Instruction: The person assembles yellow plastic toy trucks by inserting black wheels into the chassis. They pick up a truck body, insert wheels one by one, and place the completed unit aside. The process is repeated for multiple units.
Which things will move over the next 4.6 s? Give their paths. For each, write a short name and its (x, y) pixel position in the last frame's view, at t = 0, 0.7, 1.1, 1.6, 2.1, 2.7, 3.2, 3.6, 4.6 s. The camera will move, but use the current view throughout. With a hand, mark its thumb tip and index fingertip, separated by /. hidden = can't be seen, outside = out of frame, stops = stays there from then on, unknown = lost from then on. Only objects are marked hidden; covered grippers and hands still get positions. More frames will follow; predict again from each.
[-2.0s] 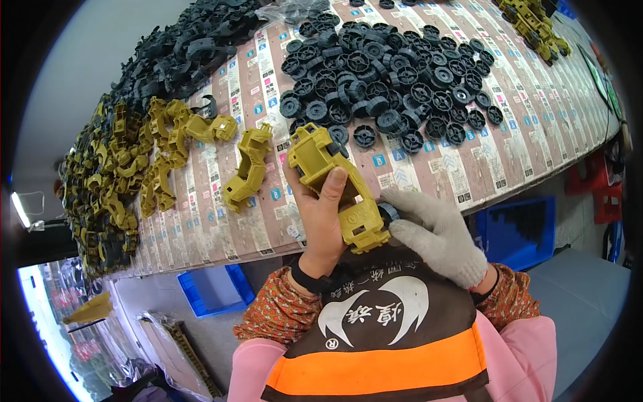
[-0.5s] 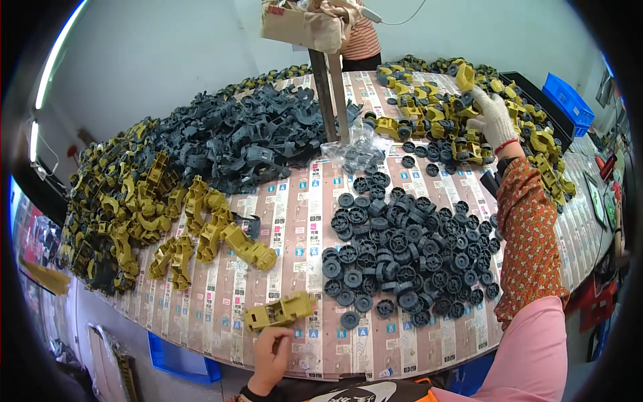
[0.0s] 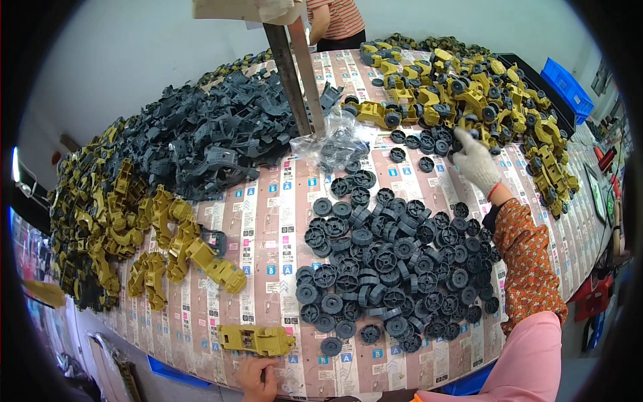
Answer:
right hand: (460, 153)/(457, 135) (459, 137)/(460, 123) (462, 197)/(458, 188) (479, 151)/(475, 135) (468, 159)/(461, 142) (468, 148)/(463, 132) (478, 142)/(469, 122) (493, 141)/(481, 124) (490, 157)/(484, 147)

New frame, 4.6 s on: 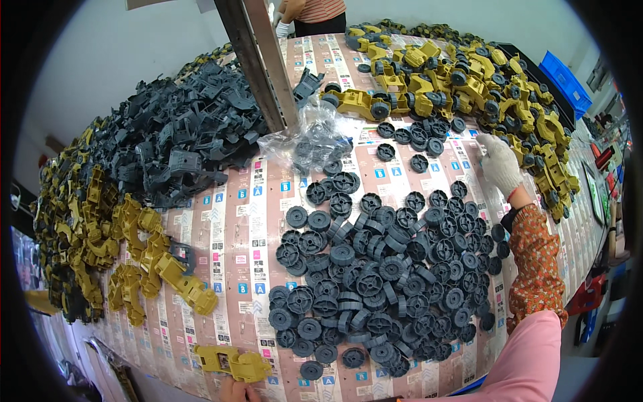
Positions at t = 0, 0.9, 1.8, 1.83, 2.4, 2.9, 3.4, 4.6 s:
right hand: (485, 153)/(479, 142) (487, 147)/(476, 136) (451, 162)/(439, 154) (451, 160)/(438, 152) (440, 126)/(425, 110) (436, 108)/(418, 82) (414, 106)/(411, 88) (436, 103)/(434, 98)

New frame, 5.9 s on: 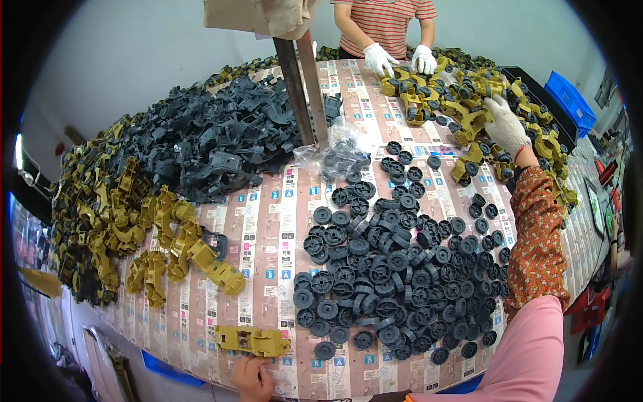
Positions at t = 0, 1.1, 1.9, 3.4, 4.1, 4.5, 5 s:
yellow toy truck body: (251, 341) (251, 341) (251, 341) (296, 323) (280, 344) (310, 394) (331, 401)
black toy wheel: hidden hidden (488, 352) (464, 343) (466, 347) (385, 383) (361, 382)
left hand: (261, 365)/(264, 360) (259, 368)/(260, 367) (263, 357)/(268, 354) (283, 343)/(275, 314) (295, 346)/(282, 307) (308, 399)/(321, 356) (336, 397)/(332, 368)
right hand: (493, 121)/(487, 101) (441, 143)/(431, 136) (450, 280)/(430, 264) (461, 340)/(473, 324) (471, 344)/(473, 333) (392, 382)/(392, 368) (364, 386)/(367, 369)

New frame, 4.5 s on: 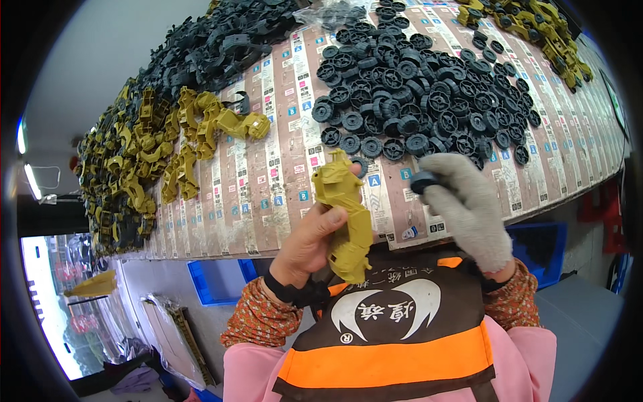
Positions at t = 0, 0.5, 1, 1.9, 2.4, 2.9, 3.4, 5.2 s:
yellow toy truck body: (345, 216) (371, 233) (372, 230) (379, 214) (352, 203) (351, 199) (350, 198) (395, 253)
black toy wheel: (425, 182) (399, 190) (394, 197) (400, 181) (355, 163) (353, 162) (352, 163) hidden
black toy wheel: hidden hidden hidden hidden (471, 189) (399, 221) (397, 220) hidden
left hand: (341, 212)/(352, 176) (376, 220)/(367, 195) (381, 221)/(358, 188) (387, 211)/(374, 179) (352, 188)/(355, 178) (360, 189)/(344, 173) (362, 189)/(338, 171) (403, 227)/(415, 212)
right hand: (433, 189)/(428, 167) (404, 201)/(402, 176) (401, 213)/(398, 189) (487, 184)/(488, 176) (466, 190)/(473, 180) (405, 230)/(400, 207) (405, 233)/(399, 208) (430, 197)/(424, 182)

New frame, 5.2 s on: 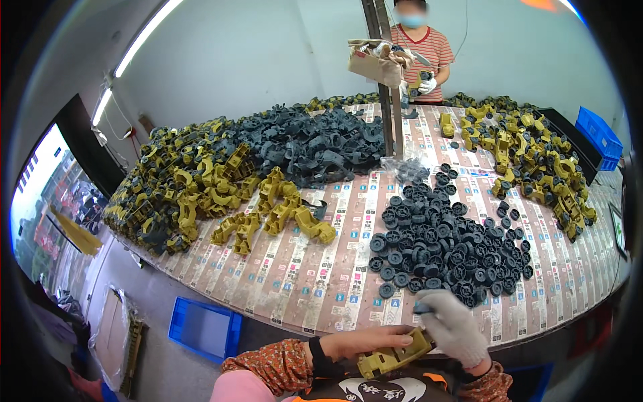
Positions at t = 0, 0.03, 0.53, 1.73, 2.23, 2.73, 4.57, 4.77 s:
yellow toy truck body: (394, 355) (394, 354) (391, 315) (398, 336) (391, 328) (381, 313) hidden hidden
black toy wheel: hidden hidden hidden (459, 298) (458, 299) (449, 306) hidden hidden
left hand: (408, 334)/(417, 331) (410, 335)/(420, 332) (389, 303)/(390, 290) (408, 336)/(400, 295) (404, 318)/(399, 296) (383, 295)/(390, 293) (300, 264)/(298, 254) (265, 249)/(262, 241)
right hand: (433, 315)/(432, 305) (420, 320)/(419, 310) (420, 325)/(418, 316) (420, 329)/(424, 312) (464, 304)/(466, 293) (449, 316)/(448, 305) (521, 171)/(520, 167) (522, 163)/(524, 157)

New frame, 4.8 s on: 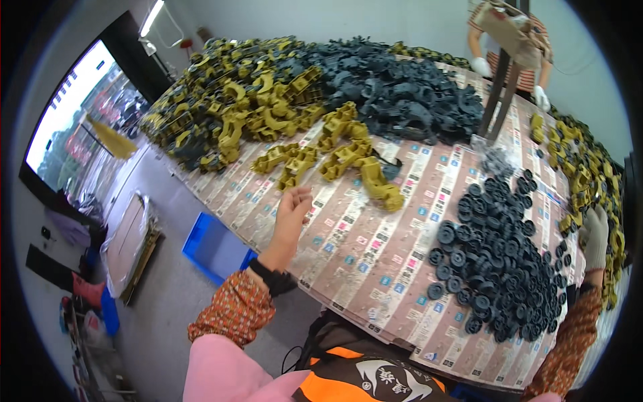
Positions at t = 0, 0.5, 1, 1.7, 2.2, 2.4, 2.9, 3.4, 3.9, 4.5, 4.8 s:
yellow toy truck body: (346, 159) (351, 153) (346, 181) (389, 307) (404, 326) (408, 328) (420, 344) (414, 332) (410, 319) (402, 312) (407, 313)
black toy wheel: hidden hidden hidden (441, 276) (435, 308) (435, 312) (441, 341) (435, 312) (426, 293) (419, 279) (421, 284)
black toy wheel: hidden hidden hidden hidden (476, 322) (476, 322) (476, 322) (476, 322) (472, 323) (475, 331) (468, 337)
left hand: (309, 199)/(307, 188) (346, 166)/(347, 139) (325, 164)/(344, 156) (386, 287)/(401, 276) (405, 318)/(411, 295) (408, 325)/(412, 294) (416, 347)/(429, 312) (418, 329)/(421, 306) (416, 308)/(415, 296) (412, 304)/(410, 289) (412, 301)/(411, 292)
right hand: (591, 210)/(593, 204) (515, 312)/(520, 286) (483, 302)/(484, 293) (438, 288)/(443, 265) (435, 319)/(439, 298) (432, 329)/(441, 305) (434, 353)/(443, 341) (477, 327)/(485, 325) (470, 328)/(480, 322) (472, 335)/(479, 328) (461, 339)/(469, 331)

